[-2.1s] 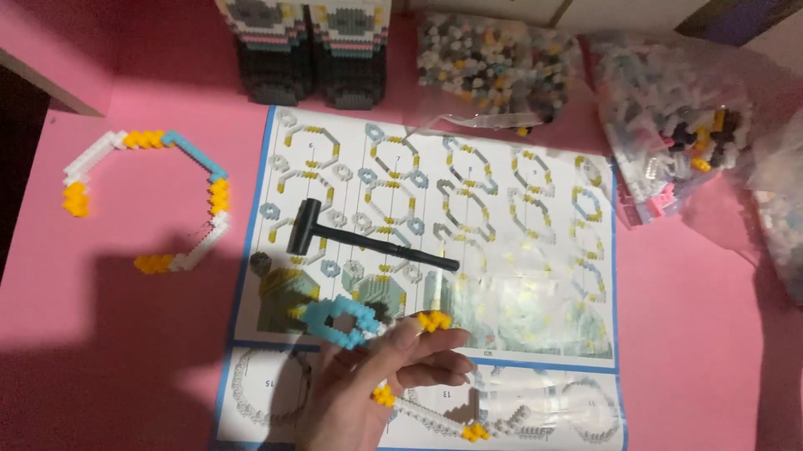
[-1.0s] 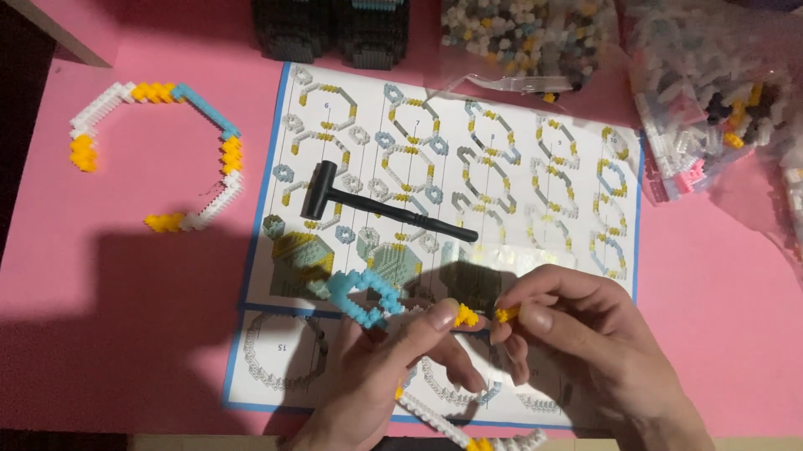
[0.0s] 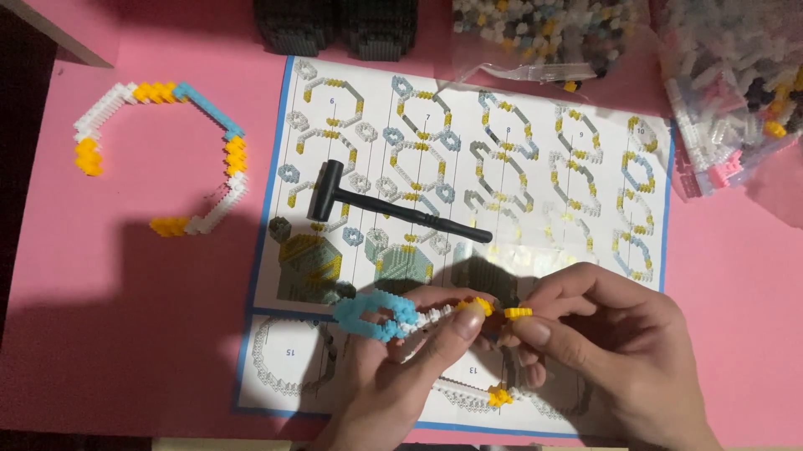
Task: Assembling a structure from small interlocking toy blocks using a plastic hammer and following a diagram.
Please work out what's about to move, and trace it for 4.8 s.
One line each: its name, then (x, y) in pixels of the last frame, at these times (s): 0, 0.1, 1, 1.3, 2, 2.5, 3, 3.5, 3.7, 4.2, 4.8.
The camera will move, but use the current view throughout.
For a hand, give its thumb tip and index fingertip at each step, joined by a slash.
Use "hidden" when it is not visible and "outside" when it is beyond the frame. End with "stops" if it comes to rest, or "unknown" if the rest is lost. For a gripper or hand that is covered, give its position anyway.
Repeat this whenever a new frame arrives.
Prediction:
white and yellow block assembly with blue ring: (420, 321) (420, 320) (419, 328) (427, 327) (431, 325) (431, 329) (433, 322) (431, 314) (431, 318) (435, 320) (453, 318)
small yellow block: (518, 312) (515, 316) (509, 320) (507, 327) (506, 326) (503, 322) (516, 311) (517, 306) (516, 309) (522, 306) (532, 306)
left hand: (474, 316)/(481, 306) (475, 315)/(478, 305) (477, 320)/(471, 315) (482, 318)/(480, 320) (483, 317)/(482, 341) (484, 327)/(485, 331) (470, 317)/(475, 319) (467, 310)/(458, 290) (467, 312)/(452, 294) (473, 307)/(471, 304) (480, 307)/(477, 314)
right hand: (522, 331)/(524, 318) (524, 330)/(523, 315) (527, 330)/(520, 330) (523, 328)/(520, 342) (518, 332)/(518, 341) (514, 329)/(516, 339) (530, 320)/(531, 326) (523, 321)/(513, 309) (519, 320)/(513, 324) (507, 319)/(509, 309) (507, 320)/(509, 313)

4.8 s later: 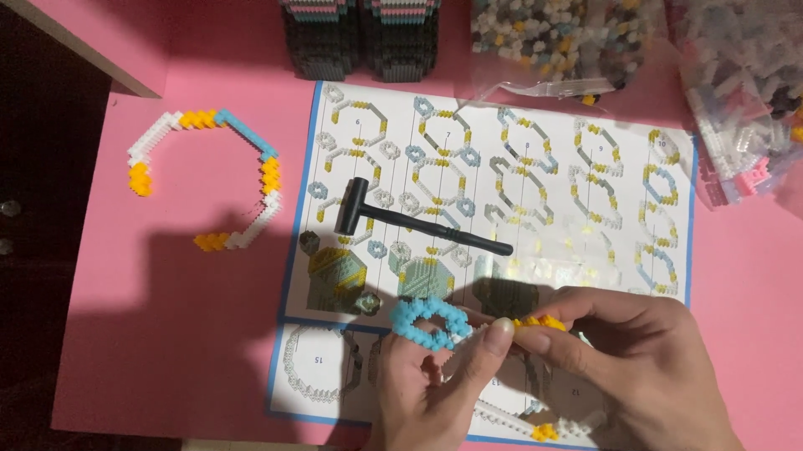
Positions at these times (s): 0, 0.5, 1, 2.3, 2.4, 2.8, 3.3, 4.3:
white and yellow block assembly with blue ring: (473, 333) (464, 334) (451, 340) hidden hidden (471, 337) stops
small yellow block: (552, 323) (548, 319) (495, 289) hidden hidden hidden hidden hidden
left hand: (501, 324)/(497, 331) (490, 331)/(487, 299) (401, 344)/(369, 287) (489, 332)/(516, 290) (482, 336)/(515, 293) (478, 353)/(516, 291) (497, 359)/(524, 290) (495, 326)/(510, 279)
right hand: (527, 337)/(530, 329) (520, 335)/(519, 329) (475, 316)/(484, 308) (617, 338)/(619, 353) (615, 335)/(617, 353) (788, 268)/(778, 279) (774, 144)/(779, 133) (601, 304)/(602, 303)

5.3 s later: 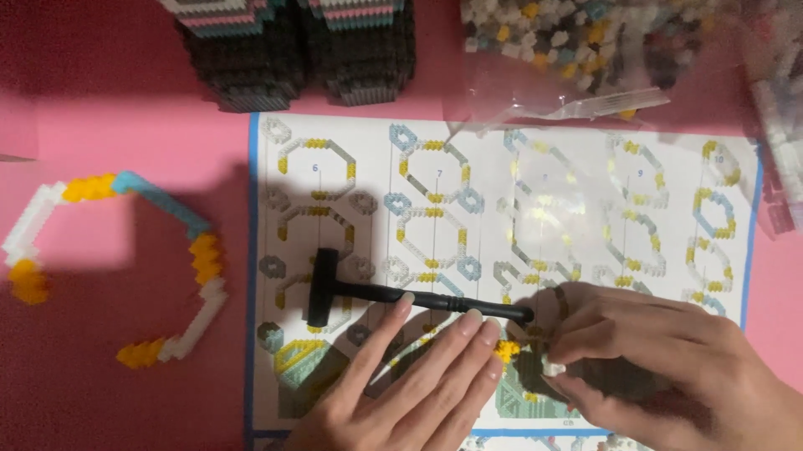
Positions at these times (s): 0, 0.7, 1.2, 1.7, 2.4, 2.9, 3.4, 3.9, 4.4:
small white block: (553, 366) (543, 354) (532, 347) (525, 344) (521, 347) (518, 342) (516, 337) (510, 332) (510, 334)
left hand: (489, 396)/(504, 354) (485, 412)/(502, 353) outside/(499, 356) outside/(499, 357) outside/(499, 355) outside/(499, 353) outside/(499, 353) outside/(496, 355) outside/(494, 360)
right hand: (553, 386)/(563, 361) (556, 386)/(550, 339) (543, 371)/(550, 335) (535, 368)/(539, 340) (525, 358)/(535, 339) (523, 367)/(527, 336) (542, 362)/(529, 337) (543, 357)/(524, 332) (536, 352)/(518, 332)

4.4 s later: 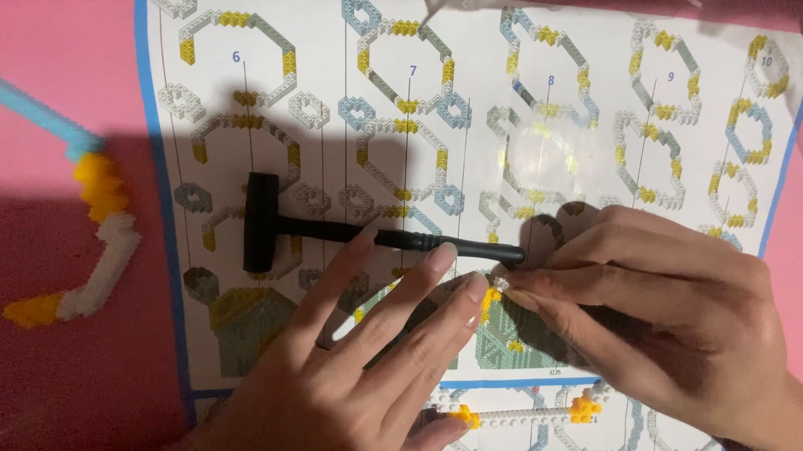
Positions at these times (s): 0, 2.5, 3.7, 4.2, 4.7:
black plastic hammer: (355, 234) (355, 234) (434, 211) (586, 319) (624, 328)
left hand: (480, 417)/(480, 314) (467, 403)/(474, 302) (463, 442)/(456, 326) outside/(470, 326) (465, 447)/(469, 321)
right hand: (533, 305)/(511, 280) (509, 285)/(495, 278) (593, 236)/(568, 173) (731, 401)/(702, 381) (689, 403)/(679, 383)

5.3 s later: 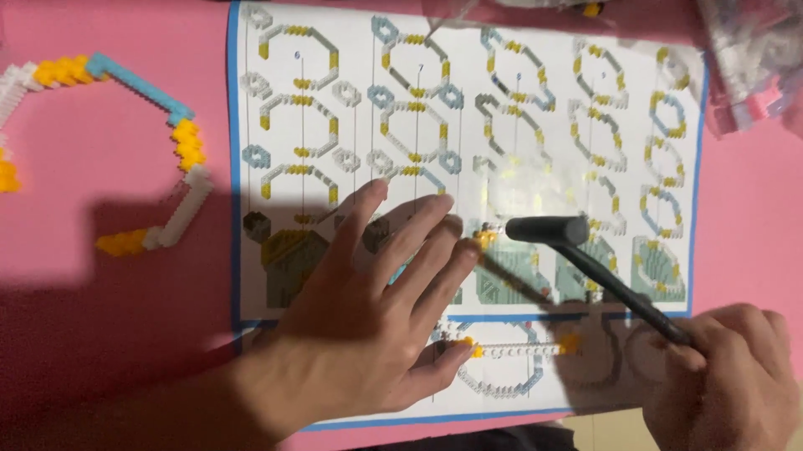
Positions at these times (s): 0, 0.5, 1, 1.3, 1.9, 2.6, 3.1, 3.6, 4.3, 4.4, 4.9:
black plastic hammer: (600, 273) (578, 269) (597, 277) (585, 267) (623, 282) (584, 265) (599, 276) (573, 270) (598, 268) (621, 272) (587, 265)
left hand: (475, 347)/(471, 247) (470, 350)/(470, 245) (473, 349)/(469, 246) (472, 349)/(468, 246) (470, 351)/(464, 249) (469, 350)/(464, 248) (468, 352)/(466, 247) (468, 349)/(465, 247) (468, 347)/(459, 251) (469, 348)/(458, 252) (470, 346)/(454, 262)
right hand: (650, 319)/(650, 330) (666, 333)/(655, 328) (657, 331)/(649, 323) (675, 333)/(657, 330) (693, 333)/(659, 341) (661, 325)/(642, 342) (661, 325)/(639, 328) (655, 326)/(637, 336) (688, 324)/(666, 331) (705, 329)/(664, 337) (676, 323)/(654, 329)

